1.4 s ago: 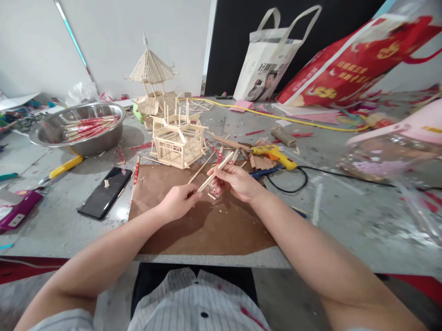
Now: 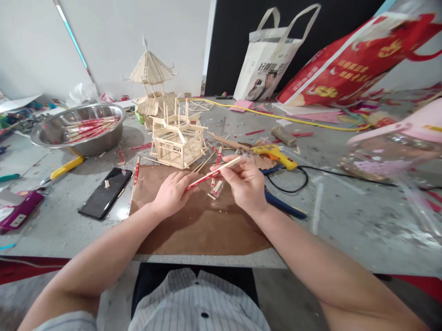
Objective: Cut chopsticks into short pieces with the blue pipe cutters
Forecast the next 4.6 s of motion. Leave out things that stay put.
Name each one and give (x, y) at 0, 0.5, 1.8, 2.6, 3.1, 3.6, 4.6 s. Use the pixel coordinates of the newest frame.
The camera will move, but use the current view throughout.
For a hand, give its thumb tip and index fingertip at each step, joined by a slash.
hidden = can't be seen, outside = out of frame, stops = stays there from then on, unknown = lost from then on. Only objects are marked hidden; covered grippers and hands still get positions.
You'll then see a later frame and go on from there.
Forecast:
single wooden chopstick: (214, 172) (216, 172) (223, 167) (253, 141) (221, 165) (210, 174) (211, 172)
single wooden chopstick: (215, 174) (217, 174) (223, 169) (253, 142) (222, 167) (211, 177) (211, 179)
red and clear chopstick wrapper: (206, 177) (208, 178) (204, 181) (174, 157) (145, 293) stops
left hand: (195, 188)/(196, 178) (198, 188)/(197, 198) (200, 186)/(197, 199) (171, 165)/(168, 168) (202, 193)/(203, 201) (196, 190)/(195, 195) (196, 190)/(196, 191)
right hand: (223, 171)/(224, 163) (221, 168)/(213, 170) (252, 143)/(241, 150) (304, 137)/(289, 137) (247, 143)/(239, 150) (225, 156)/(219, 160) (216, 165)/(215, 167)

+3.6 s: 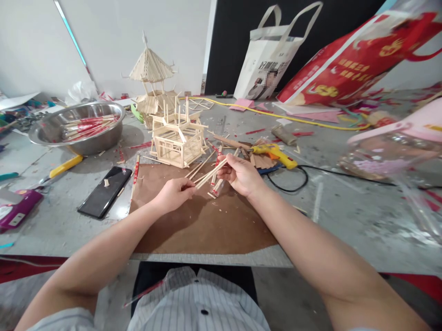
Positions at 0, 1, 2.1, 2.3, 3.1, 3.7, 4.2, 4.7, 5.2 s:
single wooden chopstick: (210, 173) (211, 171) hidden hidden hidden (151, 157) (161, 147) (162, 149) (161, 153)
single wooden chopstick: (211, 176) (211, 178) (189, 191) stops
left hand: (196, 189)/(195, 194) (196, 189)/(196, 190) (156, 161)/(159, 153) (156, 161)/(160, 151) (156, 159)/(159, 148) (160, 151)/(160, 156) (163, 147)/(164, 152) (165, 146)/(169, 148) (165, 145)/(170, 147)
right hand: (225, 154)/(219, 159) (217, 164)/(215, 166) (207, 175)/(207, 174) (206, 175)/(206, 175) (206, 176)/(206, 176) stops

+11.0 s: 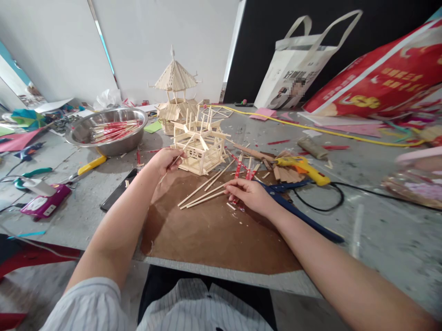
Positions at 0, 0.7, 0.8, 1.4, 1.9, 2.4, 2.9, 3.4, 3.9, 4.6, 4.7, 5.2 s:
blue pipe cutters: (280, 194) (286, 201) (278, 195) (280, 176) (280, 172) (272, 178) (283, 180) (270, 185) (240, 193) (232, 197) stops
single wooden chopstick: (176, 160) (225, 176) (229, 185) (223, 177) (213, 168) (212, 168) (220, 175) (221, 170) (232, 182) (234, 190) stops
single wooden chopstick: (207, 200) (230, 191) stops
left hand: (183, 152)/(184, 156) (221, 186)/(217, 197) (221, 195)/(219, 205) (214, 188)/(211, 199) (208, 180)/(208, 189) (206, 181)/(206, 190) (216, 187)/(214, 197) (215, 183)/(212, 195) (222, 192)/(215, 204) (224, 198)/(216, 212) stops
right hand: (227, 188)/(224, 189) (275, 193)/(280, 190) (280, 204)/(283, 198) (282, 185)/(277, 163) (266, 184)/(269, 183) (258, 188)/(253, 179) (269, 189)/(244, 178) (255, 189)/(256, 177) (236, 199)/(235, 186) (234, 205)/(232, 194) stops

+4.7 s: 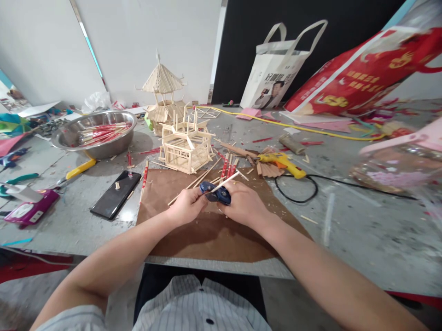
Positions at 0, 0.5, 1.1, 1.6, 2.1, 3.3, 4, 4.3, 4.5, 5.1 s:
blue pipe cutters: (218, 193) (217, 192) (218, 188) (222, 192) (228, 180) (208, 174) (220, 185) (226, 185) (232, 186) (237, 183)
single wooden chopstick: (218, 187) (219, 185) (211, 187) (208, 191) (218, 160) (215, 158) (225, 165) (231, 163) (236, 162) (241, 159)
left hand: (209, 195)/(203, 207) (210, 194)/(204, 206) (211, 194)/(210, 201) (209, 200)/(206, 207) (195, 182)/(195, 173) (203, 207)/(210, 190) (208, 220)/(215, 211) (216, 222)/(220, 214) (221, 224)/(227, 214) (224, 219)/(231, 211)
right hand: (220, 201)/(218, 192) (220, 201)/(218, 191) (221, 197)/(223, 199) (220, 201)/(226, 206) (216, 177)/(217, 184) (302, 189)/(289, 199) (247, 176)/(243, 179) (257, 175)/(251, 177) (265, 177)/(259, 179) (270, 173)/(263, 174)

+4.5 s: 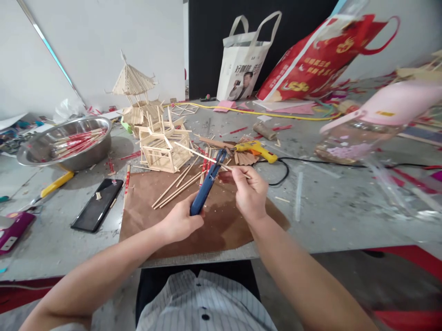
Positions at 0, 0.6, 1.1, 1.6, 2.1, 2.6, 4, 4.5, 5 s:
blue pipe cutters: (208, 182) (212, 178) (210, 179) (206, 183) (210, 184) (211, 184) (228, 175) (223, 170) (220, 170)
single wooden chopstick: (208, 158) (212, 155) (212, 157) (210, 161) (211, 157) (209, 158) (221, 160) stops
left hand: (201, 220)/(206, 209) (204, 214)/(210, 206) (203, 216)/(207, 209) (202, 218)/(206, 208) (194, 216)/(199, 182) (188, 215)/(199, 180) (223, 203)/(217, 190) (219, 198)/(216, 188) (220, 198)/(214, 185)
right hand: (234, 170)/(230, 172) (238, 165)/(234, 166) (235, 166)/(230, 169) (230, 167)/(224, 169) (226, 173)/(219, 172) (229, 175)/(222, 178) (210, 181)/(213, 184) (210, 180)/(210, 180) (207, 174)/(206, 179)

